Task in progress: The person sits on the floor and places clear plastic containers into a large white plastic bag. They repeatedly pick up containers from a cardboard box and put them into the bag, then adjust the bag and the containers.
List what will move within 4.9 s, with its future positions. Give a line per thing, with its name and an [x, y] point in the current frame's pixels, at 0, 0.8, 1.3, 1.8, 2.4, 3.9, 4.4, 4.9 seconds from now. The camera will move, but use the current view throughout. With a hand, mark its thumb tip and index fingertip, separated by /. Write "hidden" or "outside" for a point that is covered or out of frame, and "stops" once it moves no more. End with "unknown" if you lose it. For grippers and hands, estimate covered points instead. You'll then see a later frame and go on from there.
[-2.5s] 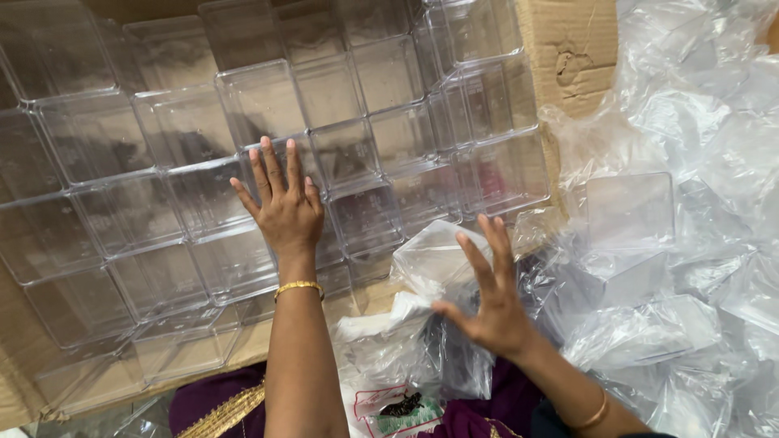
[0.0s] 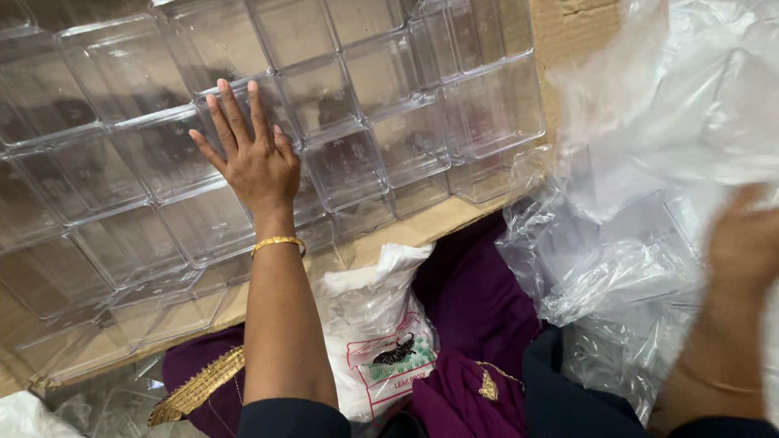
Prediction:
clear plastic bag with transparent packaging: [694, 109] [660, 133] stops
right hand: [711, 176]/[778, 158] [536, 195]/[592, 150] [518, 167]/[533, 143] [437, 172]/[431, 145] [439, 172]/[431, 159] stops

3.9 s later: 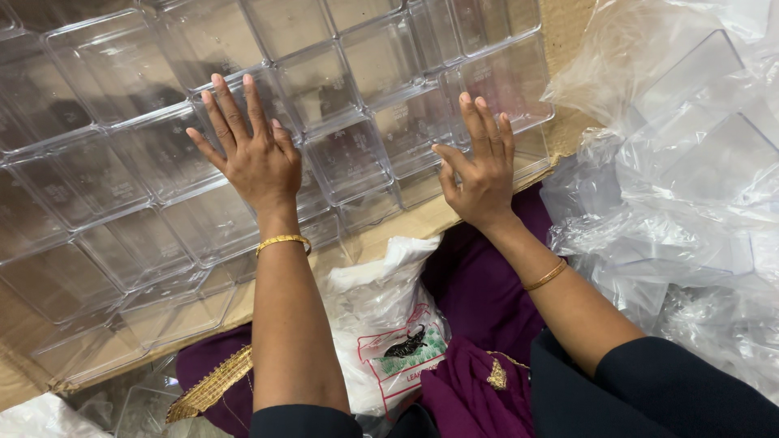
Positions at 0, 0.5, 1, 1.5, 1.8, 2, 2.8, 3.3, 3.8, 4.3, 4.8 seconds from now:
left hand: [274, 126]/[247, 76] [275, 124]/[249, 76] [276, 123]/[250, 76] [279, 125]/[254, 78] stops
right hand: [447, 161]/[438, 151] [448, 160]/[439, 151] [450, 161]/[441, 150] [451, 161]/[441, 150] [453, 161]/[443, 149] [452, 160]/[443, 149] [382, 245]/[386, 228] [387, 255]/[387, 210] [376, 238]/[387, 222] [388, 244]/[400, 225] [386, 235]/[396, 223]

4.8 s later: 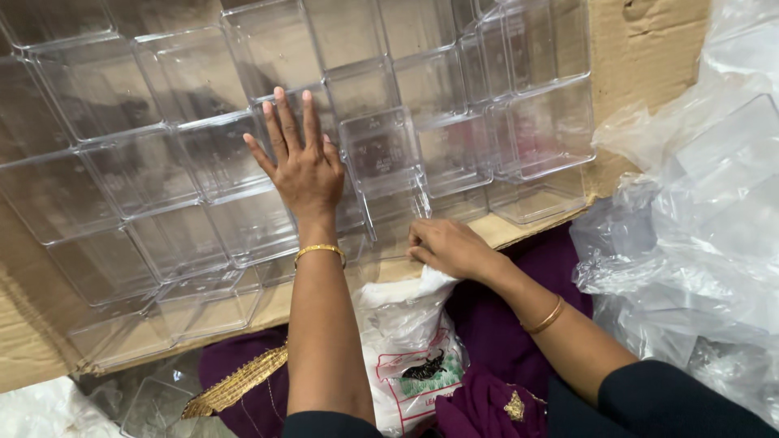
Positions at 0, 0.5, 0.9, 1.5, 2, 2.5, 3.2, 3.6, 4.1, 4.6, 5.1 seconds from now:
clear plastic lid: [397, 221] [410, 231] [432, 221] [440, 212] [441, 210] [438, 211] [437, 212] [425, 167] [427, 193] [424, 201] [427, 212]
clear plastic container: hidden hidden hidden [336, 262] [336, 262] [341, 263] [331, 237] [371, 160] [381, 198] [391, 206] [411, 210]
left hand: [323, 140]/[307, 93] [322, 135]/[307, 90] [322, 135]/[307, 90] [338, 178]/[338, 160] [359, 213]/[348, 212] [378, 282]/[370, 232] [349, 217]/[350, 200] [334, 131]/[341, 148] [354, 152]/[374, 144] [366, 152]/[399, 150] [366, 147]/[389, 131]
right hand: [409, 255]/[420, 244] [449, 181]/[441, 188] [458, 168]/[446, 173] [459, 182]/[442, 180] [460, 178]/[450, 174] [451, 184]/[445, 172] [451, 184]/[445, 174] [459, 149]/[456, 127] [419, 248]/[436, 139] [417, 270]/[426, 143] [440, 261]/[428, 151]

